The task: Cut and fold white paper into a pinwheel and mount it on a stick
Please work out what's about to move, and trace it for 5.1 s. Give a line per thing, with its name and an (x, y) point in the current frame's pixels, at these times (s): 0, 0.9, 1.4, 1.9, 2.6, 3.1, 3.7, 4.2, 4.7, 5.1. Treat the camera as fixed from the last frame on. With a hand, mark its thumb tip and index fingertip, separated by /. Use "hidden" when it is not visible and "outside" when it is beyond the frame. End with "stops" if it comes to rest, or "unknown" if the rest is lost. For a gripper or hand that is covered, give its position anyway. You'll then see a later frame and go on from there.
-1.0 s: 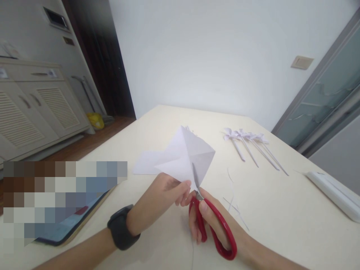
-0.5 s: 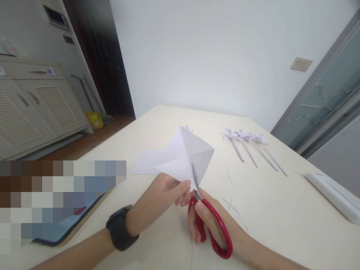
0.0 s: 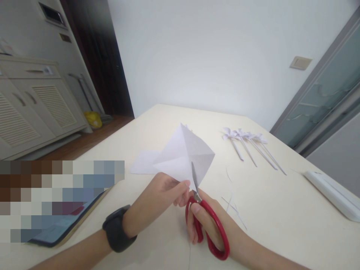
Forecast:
left hand: (190, 182)/(185, 205) (183, 173)/(174, 194) (183, 174)/(176, 197) (185, 174)/(173, 198) (187, 174)/(176, 200) stops

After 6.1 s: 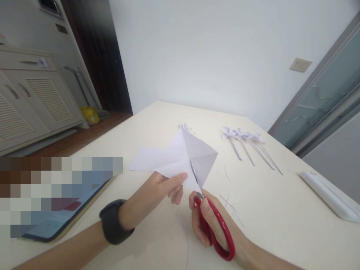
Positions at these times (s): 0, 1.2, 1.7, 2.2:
creased white paper square: (188, 158) (189, 160) (188, 161) (176, 150)
left hand: (188, 174)/(172, 194) (189, 176)/(175, 198) (189, 176)/(175, 197) (180, 167)/(166, 182)
right hand: (199, 197)/(191, 214) (195, 200)/(198, 229) (194, 202)/(200, 234) (193, 201)/(192, 208)

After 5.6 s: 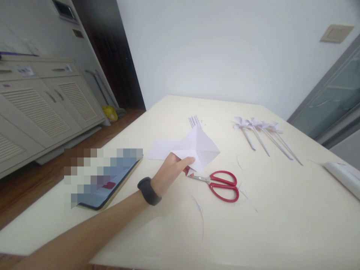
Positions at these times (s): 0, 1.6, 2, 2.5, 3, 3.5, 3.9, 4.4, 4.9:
creased white paper square: (196, 149) (197, 152) (202, 156) (197, 151) (200, 156) (210, 170) (211, 167) (216, 164) (198, 144)
red-handled scissors: (215, 183) (215, 183) (214, 183) (230, 163) (230, 160) (238, 167) (239, 169) (243, 164) (232, 168)
left hand: (195, 160)/(195, 165) (196, 161)/(197, 166) (199, 165)/(200, 176) (196, 157)/(198, 159) (201, 160)/(197, 157) (205, 171)/(203, 170) (206, 165)/(204, 167) (203, 164)/(199, 172) (188, 146)/(183, 158)

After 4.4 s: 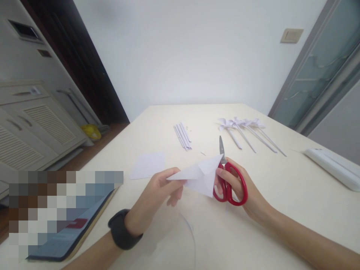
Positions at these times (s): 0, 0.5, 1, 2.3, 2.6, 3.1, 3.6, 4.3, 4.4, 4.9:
creased white paper square: (200, 175) (178, 156) (177, 155) (184, 161) (185, 163) (185, 164) (185, 163) stops
red-handled scissors: (226, 171) (216, 177) (214, 192) (216, 197) (216, 196) (215, 195) stops
left hand: (187, 178)/(184, 187) (167, 161)/(162, 175) (164, 160)/(158, 174) (172, 167)/(170, 180) (174, 168)/(171, 181) (174, 168)/(171, 182) (173, 168)/(170, 183) (174, 167)/(170, 182) (174, 167)/(170, 182) (175, 167)/(174, 179)
right hand: (221, 169)/(220, 175) (209, 185)/(210, 176) (221, 181)/(206, 196) (222, 186)/(206, 207) (218, 183)/(200, 203) (216, 184)/(198, 202) (218, 186)/(203, 204) (218, 183)/(202, 200) stops

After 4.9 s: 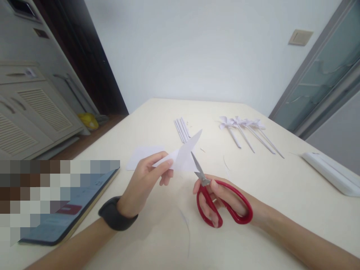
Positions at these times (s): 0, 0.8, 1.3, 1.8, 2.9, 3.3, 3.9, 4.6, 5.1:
creased white paper square: (182, 155) (185, 156) (185, 158) (177, 168) (170, 162) (170, 160) (170, 160) (171, 157) (171, 156)
red-handled scissors: (211, 189) (211, 192) (213, 199) (205, 201) (210, 194) (210, 192) (211, 188) (212, 184) (211, 188)
left hand: (174, 161)/(172, 172) (173, 162)/(177, 155) (171, 159)/(178, 151) (175, 161)/(178, 150) (165, 151)/(171, 147) (161, 148)/(167, 144) (166, 151)/(171, 153) (171, 158)/(176, 150) (173, 158)/(176, 146)
right hand: (215, 181)/(199, 195) (202, 195)/(197, 198) (200, 202)/(199, 203) (198, 207)/(202, 203) (205, 192)/(202, 204) (206, 189)/(202, 201) (206, 185)/(200, 197) (208, 180)/(202, 189) (209, 185)/(203, 197)

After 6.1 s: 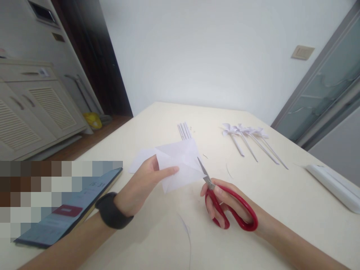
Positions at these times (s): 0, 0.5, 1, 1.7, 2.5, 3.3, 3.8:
red-handled scissors: (217, 193) (216, 196) (216, 201) (215, 201) (215, 201) (215, 202) (214, 204)
right hand: (216, 186)/(206, 198) (214, 191)/(207, 203) (213, 197)/(202, 207) (214, 195)/(200, 208) (213, 198)/(201, 208) (211, 198)/(200, 210) (210, 198)/(197, 208)

